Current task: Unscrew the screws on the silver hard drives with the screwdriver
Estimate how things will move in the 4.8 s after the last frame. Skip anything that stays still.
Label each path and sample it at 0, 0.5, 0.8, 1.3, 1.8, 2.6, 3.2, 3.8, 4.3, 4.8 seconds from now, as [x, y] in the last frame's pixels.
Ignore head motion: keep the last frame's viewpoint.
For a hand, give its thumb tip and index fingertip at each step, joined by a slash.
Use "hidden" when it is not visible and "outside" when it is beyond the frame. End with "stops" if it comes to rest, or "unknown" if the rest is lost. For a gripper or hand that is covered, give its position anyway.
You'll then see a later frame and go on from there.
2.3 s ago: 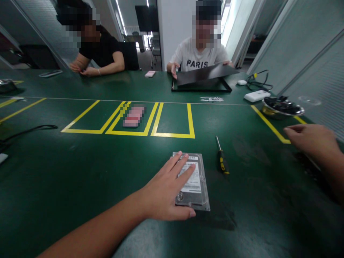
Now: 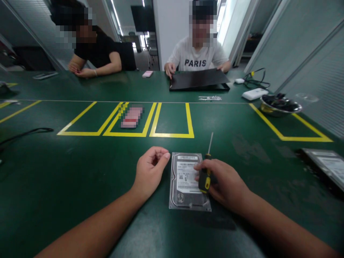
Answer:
black and yellow screwdriver: [206, 170] [192, 182] stops
left hand: [168, 155]/[167, 155] [167, 152]/[166, 149] [168, 148]/[168, 147] [169, 150]/[170, 150] [172, 152]/[174, 153] stops
right hand: [203, 177]/[198, 169] [188, 215]/[181, 193] [187, 211]/[182, 195] stops

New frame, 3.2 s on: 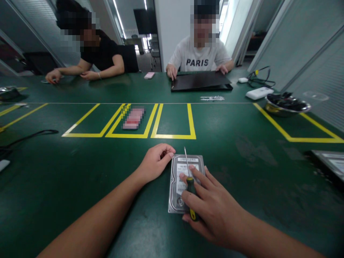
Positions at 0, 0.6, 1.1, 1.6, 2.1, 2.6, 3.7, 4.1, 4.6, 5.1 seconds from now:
black and yellow screwdriver: [191, 185] [191, 185] [191, 185] [191, 185] [191, 185] [194, 181] [212, 162] [204, 127] [184, 132] [181, 134]
right hand: [188, 217]/[182, 200] [188, 216]/[183, 201] [187, 217]/[182, 200] [188, 217]/[183, 201] [187, 216]/[183, 200] [189, 224]/[182, 194] [202, 177]/[196, 164] [188, 132]/[189, 123] [179, 134]/[182, 124] [176, 136]/[178, 127]

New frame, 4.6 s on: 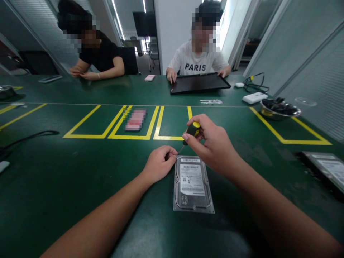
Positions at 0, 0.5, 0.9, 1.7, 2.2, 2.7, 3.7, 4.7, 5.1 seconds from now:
black and yellow screwdriver: [190, 134] [187, 136] [187, 135] [188, 134] [189, 134] [187, 137] [184, 135] [178, 137] [178, 135]
right hand: [186, 136]/[187, 127] [183, 138]/[184, 130] [183, 137]/[184, 128] [182, 138]/[185, 130] [183, 137]/[187, 130] [178, 140]/[188, 135] [181, 140]/[179, 124] [176, 134]/[174, 132] [181, 130]/[175, 124]

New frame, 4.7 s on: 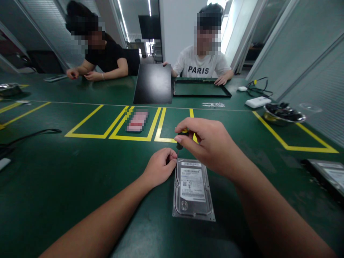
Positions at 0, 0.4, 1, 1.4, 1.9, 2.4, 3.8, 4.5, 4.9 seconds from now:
right hand: [178, 138]/[176, 136] [184, 134]/[177, 127] [183, 136]/[178, 135] [178, 139]/[178, 139] [179, 138]/[178, 139] [183, 137]/[177, 138] [182, 136]/[179, 135] [183, 136]/[181, 134] [184, 136]/[179, 136]

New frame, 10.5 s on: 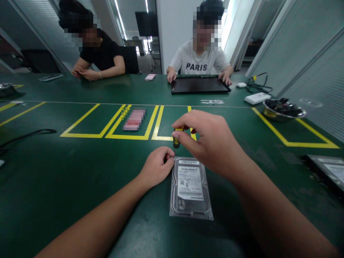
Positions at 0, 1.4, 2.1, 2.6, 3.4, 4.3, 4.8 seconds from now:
black and yellow screwdriver: [176, 141] [177, 136] [189, 133] [201, 150] [214, 167] [210, 174] [210, 174]
left hand: [171, 159]/[172, 160] [171, 159]/[171, 160] [172, 159]/[173, 157] [173, 163]/[175, 160] [189, 227]/[205, 194] [190, 222]/[205, 190] [190, 222]/[205, 189]
right hand: [176, 132]/[175, 133] [177, 137]/[171, 131] [185, 136]/[184, 128] [226, 166]/[216, 159] [228, 189]/[214, 176] [236, 190]/[227, 178] [307, 167]/[305, 170]

